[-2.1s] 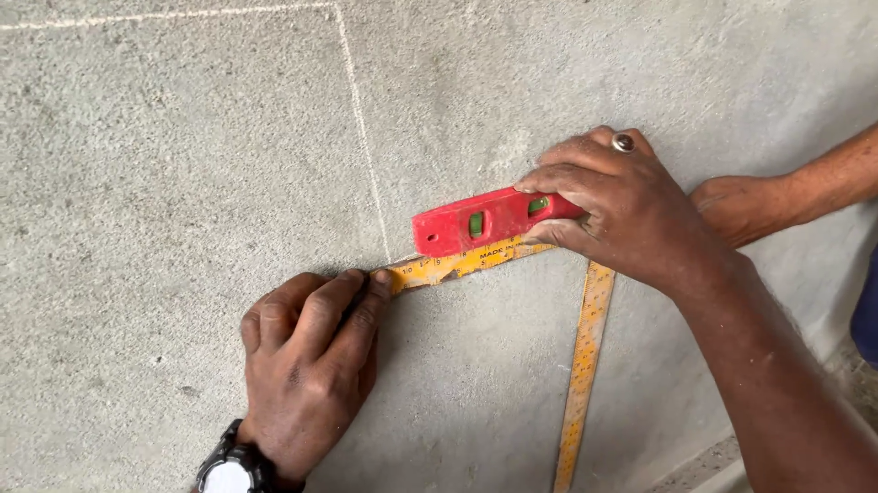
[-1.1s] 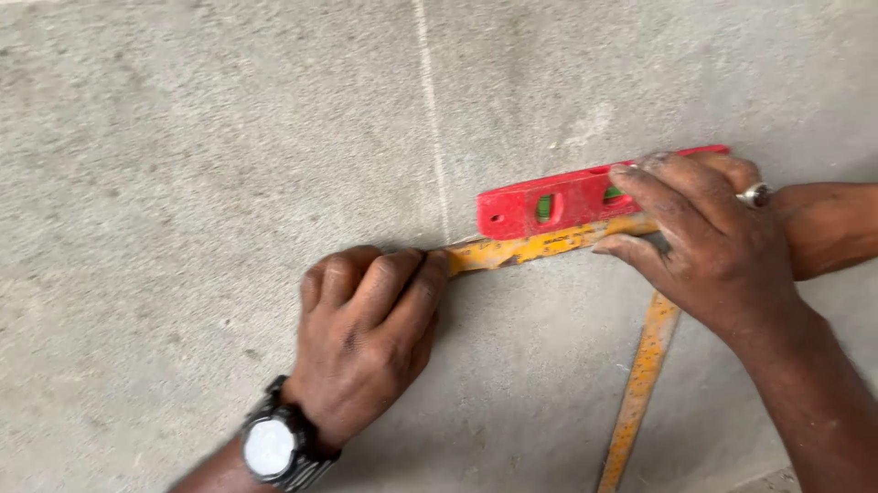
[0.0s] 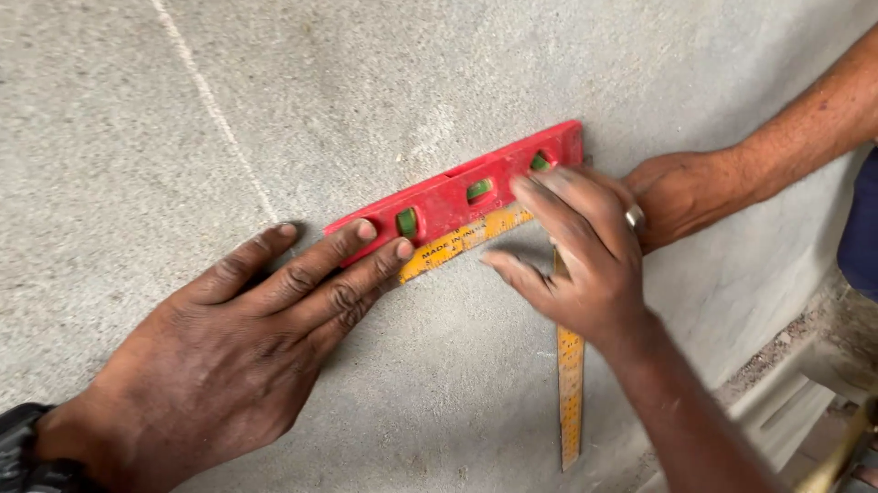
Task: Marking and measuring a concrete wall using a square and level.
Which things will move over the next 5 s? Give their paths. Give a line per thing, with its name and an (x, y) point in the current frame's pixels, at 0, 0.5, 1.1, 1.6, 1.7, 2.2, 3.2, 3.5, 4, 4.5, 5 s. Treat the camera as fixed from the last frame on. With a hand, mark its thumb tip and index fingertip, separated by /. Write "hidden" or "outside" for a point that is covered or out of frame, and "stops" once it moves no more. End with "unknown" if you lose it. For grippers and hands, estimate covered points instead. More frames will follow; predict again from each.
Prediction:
red spirit level: (464, 192) (475, 211) (476, 214) (475, 205) (479, 205) (486, 203) (440, 192) stops
yellow metal framing square: (510, 218) (500, 234) (508, 233) (508, 226) (509, 226) (510, 228) (501, 203) (496, 199) (508, 202) (490, 212) (492, 209)
left hand: (327, 370)/(365, 290) (342, 354)/(395, 279) (356, 348)/(402, 266) (373, 345)/(422, 263) (378, 338)/(427, 260) (389, 325)/(435, 250) (274, 354)/(245, 322) (259, 360)/(235, 329) (266, 347)/(242, 314) (264, 337)/(245, 303) (268, 334)/(246, 300)
right hand: (487, 259)/(524, 192) (543, 386)/(571, 362) (551, 384)/(575, 361) (550, 379)/(573, 360) (548, 381)/(572, 364) (546, 381)/(569, 366) (549, 354)/(566, 344) (544, 351)/(557, 349) (549, 356)/(564, 348) (532, 367)/(552, 352) (535, 366)/(555, 350)

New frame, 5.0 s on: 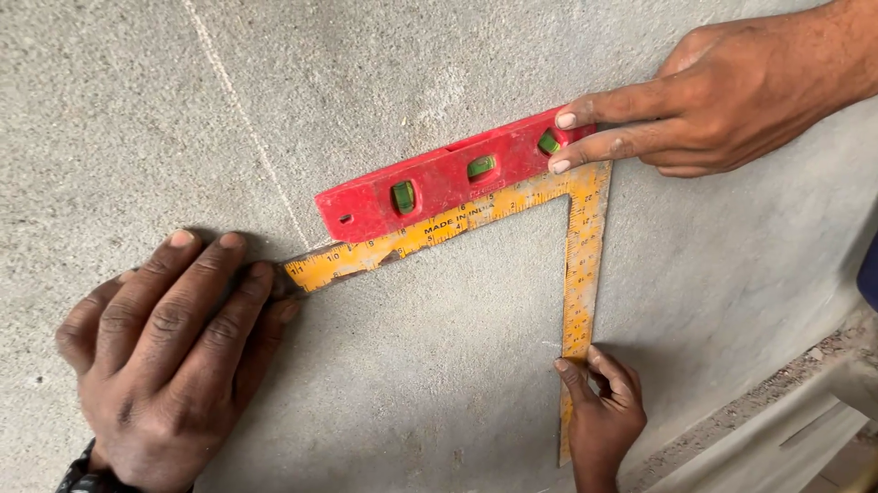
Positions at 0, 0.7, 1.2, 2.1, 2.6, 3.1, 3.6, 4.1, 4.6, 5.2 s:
yellow metal framing square: (528, 194) (530, 198) (536, 195) (533, 192) (535, 189) (536, 189) (534, 192) (545, 182) (533, 191) (524, 194)

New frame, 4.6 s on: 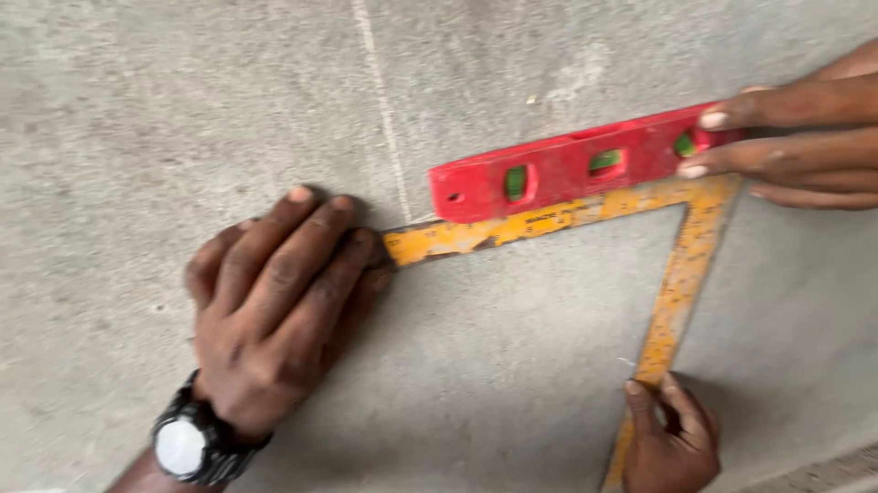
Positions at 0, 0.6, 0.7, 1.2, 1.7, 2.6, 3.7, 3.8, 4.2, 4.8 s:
yellow metal framing square: (642, 200) (630, 202) (630, 201) (635, 203) (617, 208) (613, 187) (603, 186) (602, 188) (591, 176) (582, 167)
small white chalk piece: hidden hidden hidden hidden hidden hidden hidden hidden (715, 200) (681, 289)
left hand: (377, 269)/(364, 234) (379, 267)/(364, 232) (379, 267)/(364, 233) (382, 264)/(368, 229) (404, 335)/(392, 309) (621, 344)/(660, 284) (623, 342)/(660, 283) (620, 338)/(656, 282) (612, 334)/(647, 274) (615, 327)/(647, 268)
right hand: (632, 388)/(661, 381) (626, 389)/(650, 380) (626, 388)/(650, 380) (625, 392)/(650, 383) (622, 392)/(647, 385) (666, 387)/(680, 374) (760, 163)/(758, 136) (756, 161)/(756, 140) (734, 198)/(734, 204) (689, 295)/(692, 285)

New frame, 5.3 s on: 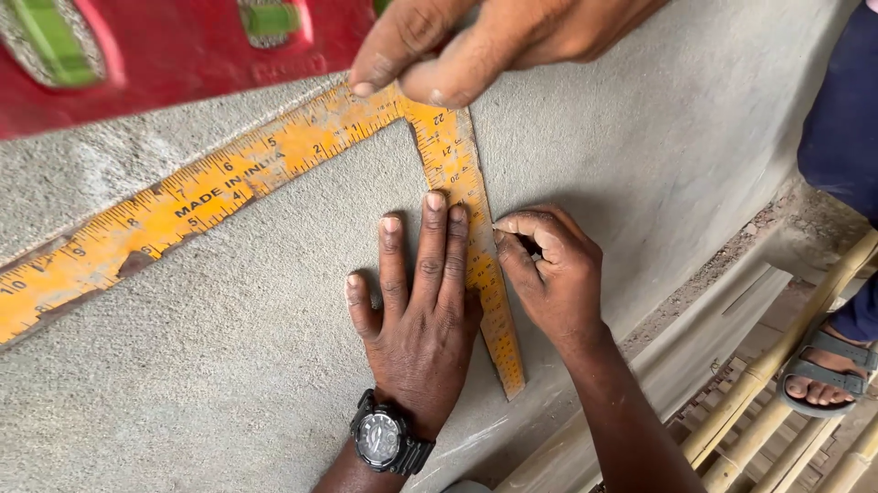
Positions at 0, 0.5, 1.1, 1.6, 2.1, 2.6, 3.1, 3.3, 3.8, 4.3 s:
yellow metal framing square: (340, 123) (352, 129) (350, 127) (374, 125) (367, 122) (346, 111) (343, 104) stops
small white chalk piece: (495, 227) (486, 58) (437, 23) (460, 119) (483, 183) (500, 232) (511, 228) (509, 225) (505, 220) (527, 218)
left hand: (453, 283)/(450, 214) (452, 293)/(448, 220) (449, 292)/(444, 220) (452, 301)/(451, 221) (460, 306)/(449, 225) (449, 280)/(457, 212) stops
right hand: (502, 232)/(503, 223) (500, 74)/(499, 65) (453, 27)/(456, 21) (469, 131)/(477, 120) (508, 235)/(511, 224) (505, 238)/(508, 228) (519, 235)/(521, 226) (515, 234)/(520, 223) (513, 228)/(517, 216) (545, 215)/(549, 206)

